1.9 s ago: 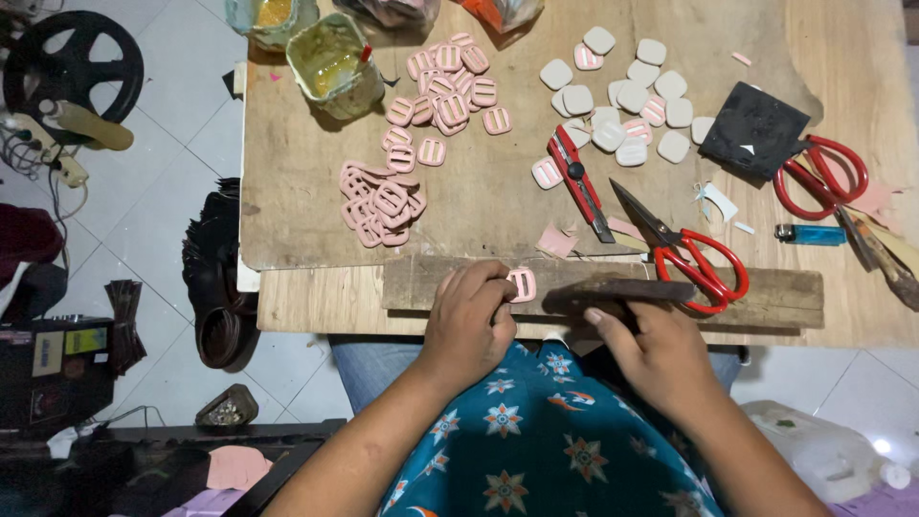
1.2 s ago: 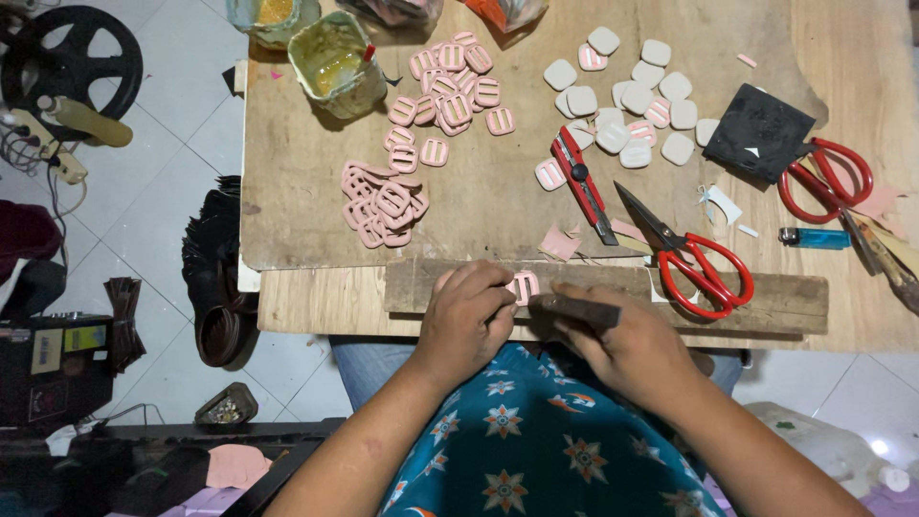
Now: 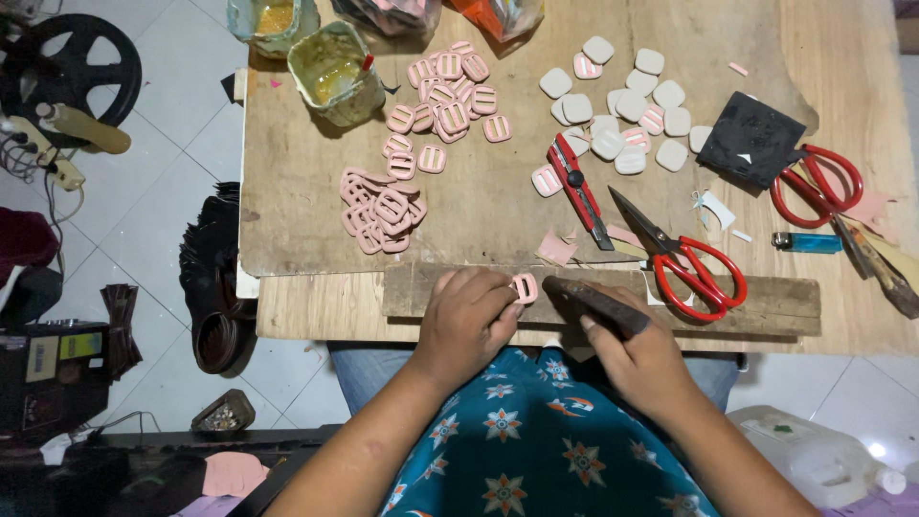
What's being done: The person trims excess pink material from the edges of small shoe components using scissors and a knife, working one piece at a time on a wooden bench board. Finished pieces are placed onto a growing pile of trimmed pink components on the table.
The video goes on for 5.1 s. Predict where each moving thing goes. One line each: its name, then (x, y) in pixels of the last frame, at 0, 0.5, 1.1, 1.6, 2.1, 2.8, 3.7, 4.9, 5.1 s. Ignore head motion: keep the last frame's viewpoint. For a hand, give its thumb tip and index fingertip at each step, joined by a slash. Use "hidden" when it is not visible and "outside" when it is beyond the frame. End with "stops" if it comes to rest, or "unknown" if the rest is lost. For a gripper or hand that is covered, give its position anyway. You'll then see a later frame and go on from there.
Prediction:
pink slotted buckle piece: (523, 289) (515, 295) (514, 291) (525, 293) (501, 256) (389, 205) stops
pink slotted buckle piece: (431, 159) (431, 159) (431, 159) (431, 159) (431, 159) (431, 159) (431, 159) (488, 218) (487, 225)
wooden-handled cobbler's hammer: (607, 312) (578, 318) (573, 312) (580, 315) (576, 304) (572, 302) (559, 276) (562, 305) (560, 302)
left hand: (517, 311)/(514, 295) (517, 318)/(516, 310) (516, 323)/(516, 311) (519, 312)/(517, 294) (484, 250)/(490, 250) (389, 206)/(383, 186) outside (485, 225)/(485, 195) (480, 227)/(479, 216)
right hand: (586, 322)/(580, 295) (554, 328)/(547, 288) (543, 321)/(532, 287) (569, 315)/(571, 275) (565, 314)/(572, 276) (565, 314)/(573, 281) (564, 323)/(571, 285) (555, 321)/(558, 286) (551, 318)/(551, 280)

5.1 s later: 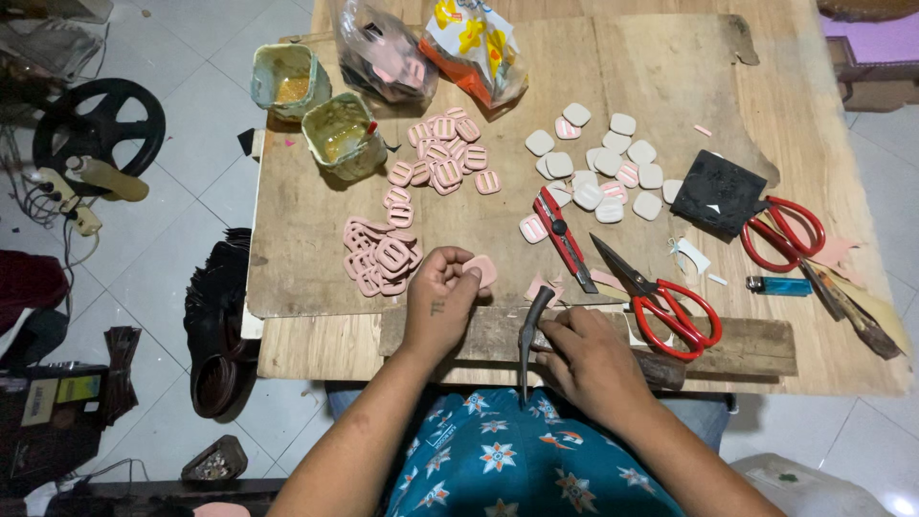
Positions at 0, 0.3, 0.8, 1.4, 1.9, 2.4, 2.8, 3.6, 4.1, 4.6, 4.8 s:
pink slotted buckle piece: (480, 270) (475, 269) (483, 283) (485, 278) (502, 282) (508, 296) (505, 299) (499, 292) (512, 289) (505, 296) (504, 300)
red-handled scissors with black blades: (653, 296) (653, 296) (647, 294) (666, 286) (578, 373) (574, 374) (569, 378) (574, 377) (581, 374) (578, 377) (571, 380)
left hand: (474, 272)/(473, 261) (482, 282)/(475, 249) (482, 283)/(482, 265) (472, 280)/(473, 266) (488, 282)/(490, 270) (488, 287)/(498, 278) (488, 290)/(496, 282) (484, 293)/(490, 269) (490, 288)/(498, 287) (480, 285)/(497, 296) (481, 287)/(497, 302)
right hand: (542, 359)/(541, 322) (542, 363)/(544, 322) (654, 316)/(669, 288) (667, 330)/(694, 290) (588, 405)/(563, 388) (586, 405)/(559, 390) (575, 403)/(558, 398) (573, 411)/(576, 406) (583, 401)/(564, 396) (581, 398)/(564, 403) (575, 406)/(565, 407)

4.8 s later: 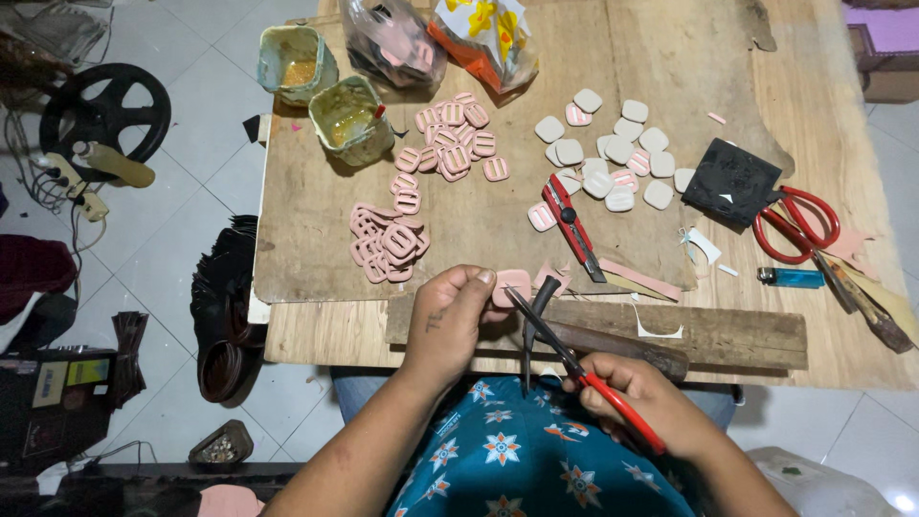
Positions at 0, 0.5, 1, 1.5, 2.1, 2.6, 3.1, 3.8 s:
left hand: (489, 274)/(504, 290) (488, 274)/(495, 290) (494, 278)/(499, 281) (487, 273)/(497, 280) (490, 278)/(504, 290) (491, 281)/(492, 257) (495, 280)/(503, 276) (491, 276)/(506, 291)

